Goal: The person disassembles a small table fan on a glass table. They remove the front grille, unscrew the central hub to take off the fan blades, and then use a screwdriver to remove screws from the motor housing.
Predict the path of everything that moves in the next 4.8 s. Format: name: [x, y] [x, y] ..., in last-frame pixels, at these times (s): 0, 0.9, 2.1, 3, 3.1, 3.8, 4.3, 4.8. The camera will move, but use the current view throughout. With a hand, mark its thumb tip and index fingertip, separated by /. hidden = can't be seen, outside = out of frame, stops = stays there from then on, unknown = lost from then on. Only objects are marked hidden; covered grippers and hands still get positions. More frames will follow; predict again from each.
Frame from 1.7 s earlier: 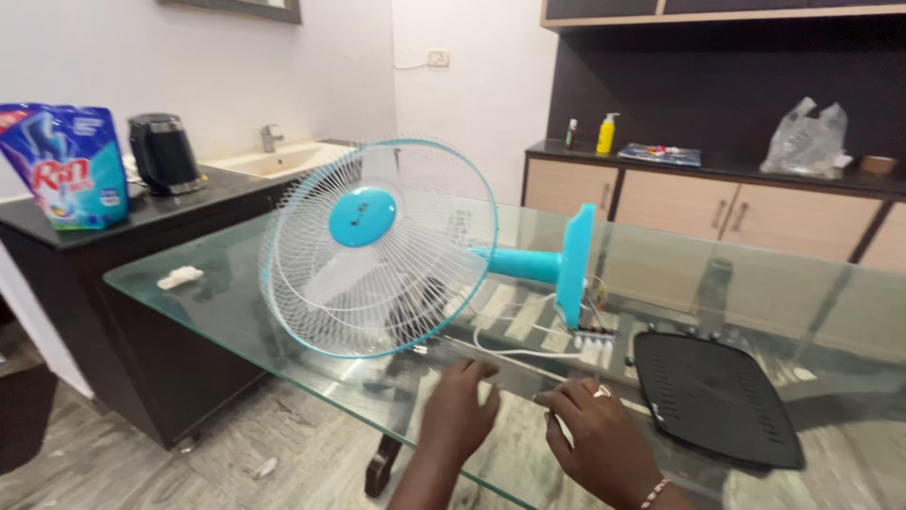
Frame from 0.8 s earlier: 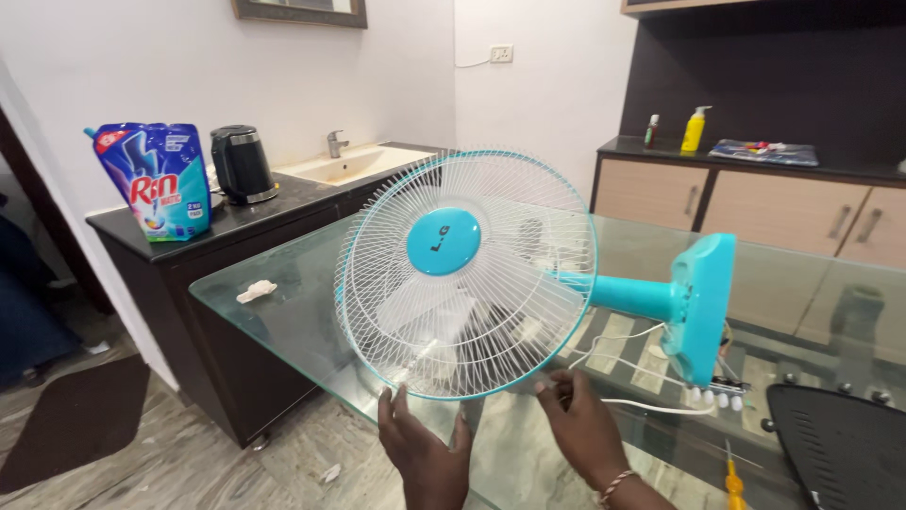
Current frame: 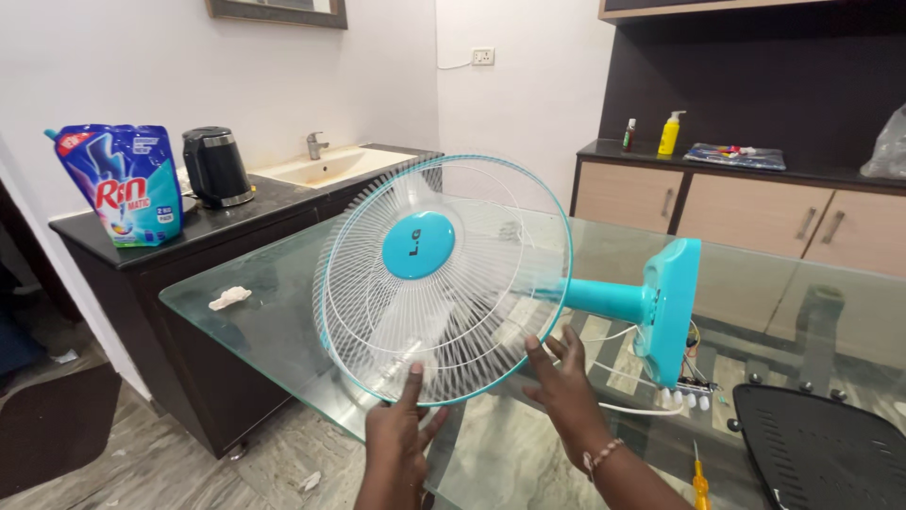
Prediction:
teal table fan: [484, 283] [498, 273] [525, 278] [534, 265] [534, 265] [532, 260] [525, 258] [522, 261]
white front grille with teal badge: [433, 266] [456, 260] [516, 270] [543, 255] [543, 255] [541, 249] [535, 245] [538, 240]
teal grille retaining ring: [446, 279] [463, 270] [509, 286] [526, 267] [526, 267] [524, 259] [517, 257] [518, 249]
yellow screwdriver: [699, 482] [699, 482] hidden [693, 495] [661, 467] [583, 412] [584, 404] [581, 398]
left hand: [416, 368]/[420, 379] [510, 371]/[498, 391] [490, 416]/[493, 421] [626, 411]/[624, 398] [625, 405]/[629, 401] [546, 422]/[557, 404] [556, 415]/[563, 396] [557, 413]/[562, 393]
right hand: [535, 344]/[566, 333] [685, 315]/[726, 303] [615, 361]/[634, 341] [667, 456]/[682, 432] [650, 434]/[662, 417] [625, 390]/[623, 380] [627, 367]/[620, 374] [634, 364]/[625, 366]

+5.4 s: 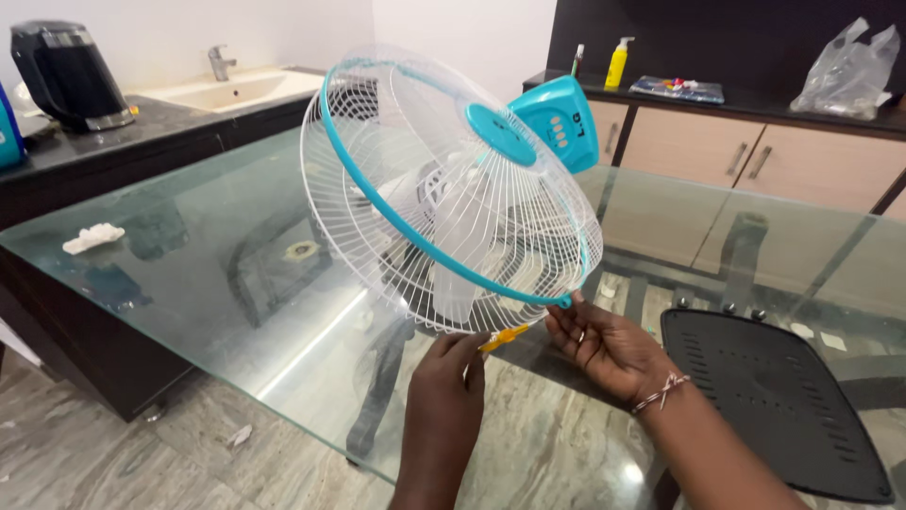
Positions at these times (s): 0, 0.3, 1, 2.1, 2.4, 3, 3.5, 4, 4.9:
yellow screwdriver: [507, 336] [507, 338] [517, 332] [527, 329] [529, 326] [536, 321] [535, 328] [525, 322] [525, 330]
left hand: [481, 355]/[485, 336] [489, 355]/[488, 332] [503, 357]/[501, 331] [501, 361]/[508, 327] [498, 365]/[510, 330] [506, 364]/[520, 327] [526, 353]/[515, 352] [506, 321]/[502, 338] [532, 343]/[506, 332]
right hand: [578, 299]/[567, 300] [578, 299]/[567, 305] [571, 296]/[559, 304] [571, 297]/[559, 305] [571, 298]/[557, 303] [571, 293]/[561, 304] [567, 292]/[556, 303] stops

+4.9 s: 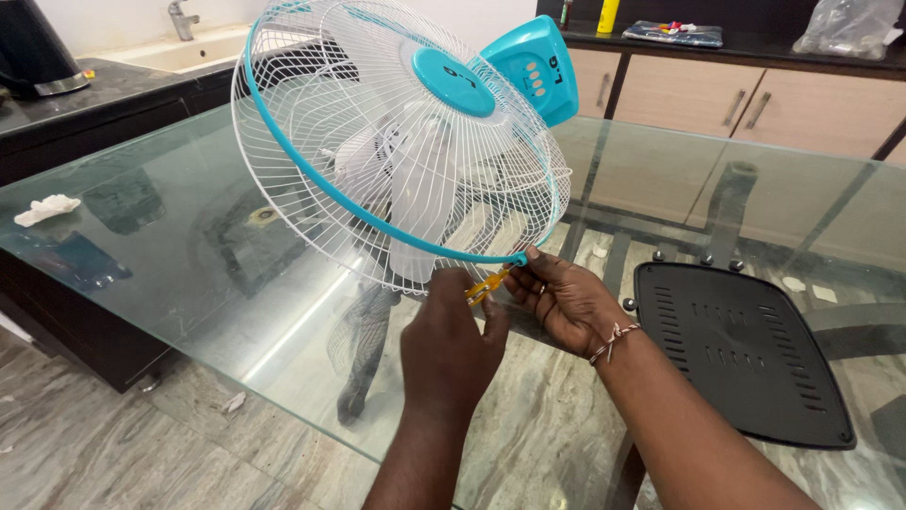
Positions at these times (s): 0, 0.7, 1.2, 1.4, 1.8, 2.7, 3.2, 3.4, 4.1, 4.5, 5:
teal grille retaining ring: [402, 130] [400, 130] [402, 132] [404, 132] [403, 135] [402, 134] [407, 131] [405, 136] [414, 141] [415, 146] [409, 151]
yellow screwdriver: [488, 285] [497, 293] [502, 299] [486, 306] [495, 301] [496, 292] [481, 295] [472, 282] [427, 276] [415, 276] [410, 281]
left hand: [496, 298]/[469, 287] [504, 296]/[480, 302] [509, 304]/[492, 291] [498, 298]/[472, 314] [502, 303]/[487, 300] [497, 305]/[483, 307] [490, 301]/[471, 300] [476, 300]/[464, 275] [450, 256]/[424, 257] [428, 260]/[410, 268] [427, 269]/[403, 266]
right hand: [534, 250]/[522, 260] [533, 249]/[521, 261] [534, 248]/[520, 263] [536, 252]/[522, 263] [531, 254]/[518, 263] [530, 252]/[516, 264] [532, 251]/[522, 260] [522, 259]/[513, 265] [520, 261]/[511, 271] [510, 270]/[508, 276] [507, 273]/[511, 285]

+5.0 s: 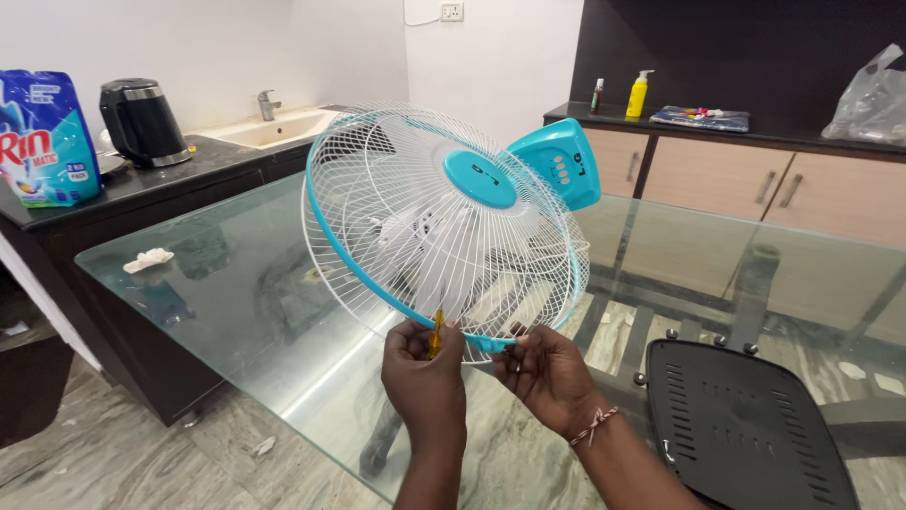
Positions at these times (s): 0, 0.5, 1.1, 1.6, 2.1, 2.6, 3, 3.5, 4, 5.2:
white front grille with teal badge: [459, 208] [458, 211] [452, 209] [462, 211] [472, 210] [498, 161] [581, 172] [663, 195] [779, 132] outside
teal grille retaining ring: [443, 227] [440, 227] [435, 229] [446, 227] [454, 224] [462, 238] [469, 243] [467, 239] [443, 242] [529, 128]
yellow screwdriver: [437, 333] [444, 331] [432, 334] [454, 341] [463, 346] [426, 344] [431, 348] [421, 339] [419, 346] [498, 298]
left hand: [452, 324]/[433, 320] [459, 325]/[437, 324] [451, 335]/[436, 323] [468, 344]/[452, 330] [481, 344]/[461, 322] [438, 332]/[433, 334] [443, 335]/[435, 339] [436, 332]/[422, 336] [432, 335]/[420, 340] [522, 295]/[511, 282]
right hand: [523, 332]/[525, 342] [522, 338]/[519, 342] [517, 342]/[515, 375] [489, 337]/[490, 324] [503, 330]/[494, 320] [509, 273]/[538, 232] [646, 221]/[669, 191] [789, 212]/[816, 193] outside outside

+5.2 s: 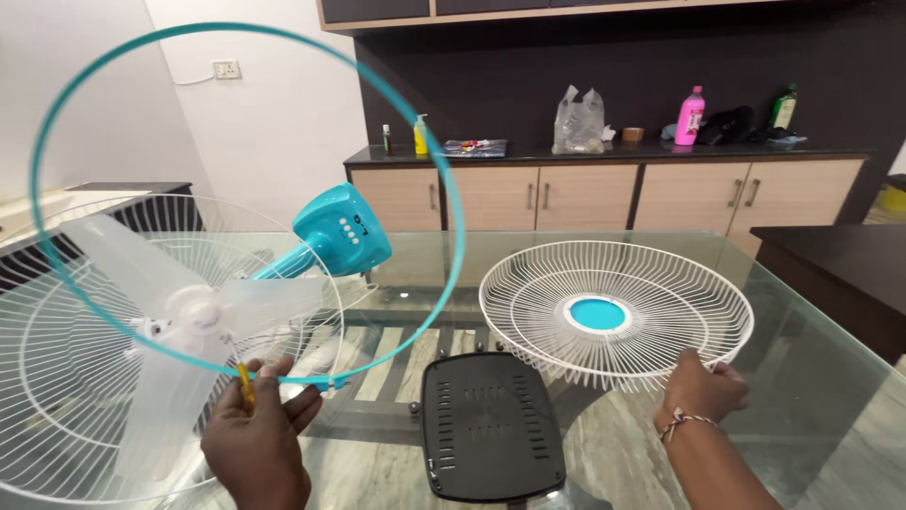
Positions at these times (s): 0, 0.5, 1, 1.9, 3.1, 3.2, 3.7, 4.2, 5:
teal grille retaining ring: [248, 203] [447, 252] [546, 310] [612, 331] [629, 334] stops
yellow screwdriver: [245, 382] [389, 354] [493, 352] [546, 362] [382, 404] [372, 407] [309, 395] [362, 393] hidden
left hand: [267, 373]/[262, 359] [402, 351]/[409, 345] [502, 349]/[515, 359] [556, 366]/[559, 365] [399, 395]/[401, 395] [386, 395]/[393, 395] [275, 434]/[275, 410] [278, 445]/[272, 448] [269, 441]/[265, 444]
right hand: [684, 351]/[710, 366] [688, 356]/[751, 360] [639, 336]/[655, 319] [616, 357]/[624, 345] [400, 437]/[398, 389] [393, 432]/[391, 382] [332, 405]/[331, 389] [371, 401]/[389, 379] [356, 416]/[365, 395]

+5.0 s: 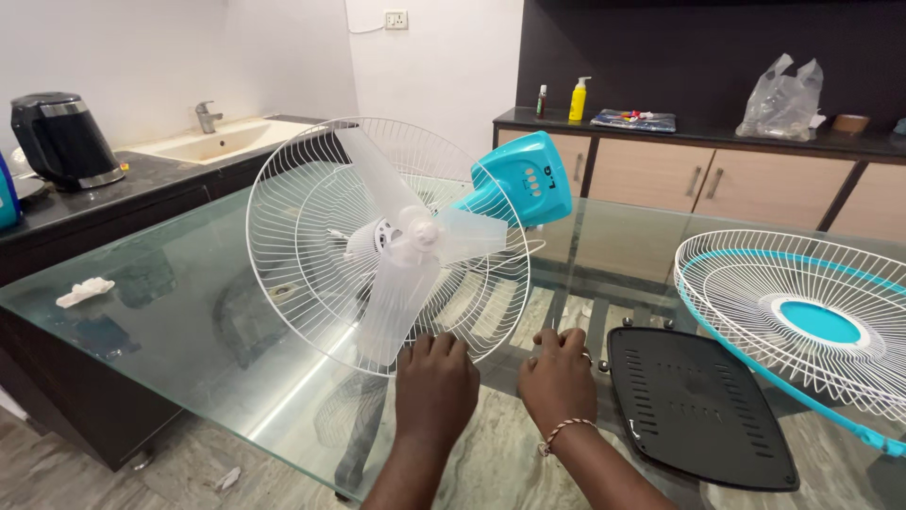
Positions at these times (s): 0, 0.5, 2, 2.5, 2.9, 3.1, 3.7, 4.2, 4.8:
teal table fan: [406, 237] [424, 234] [415, 249] [414, 258] [413, 254] [416, 255] [416, 253] [421, 257] [413, 254]
white blade hub cap: [425, 231] hidden [395, 266] [396, 272] [401, 273] [402, 273] [394, 275] [401, 284] [396, 277]
left hand: [463, 360]/[458, 362] [434, 268]/[418, 215] [397, 292]/[383, 243] [416, 313]/[400, 247] [404, 306]/[401, 235] [404, 303]/[402, 234] [411, 314]/[401, 233] stops
right hand: [531, 360]/[540, 343] [512, 359]/[525, 333] [384, 278]/[399, 256] [386, 273]/[399, 255] [388, 274]/[430, 274] [389, 274]/[424, 293] [386, 296]/[415, 281] [395, 265]/[421, 306] [389, 290]/[413, 275]

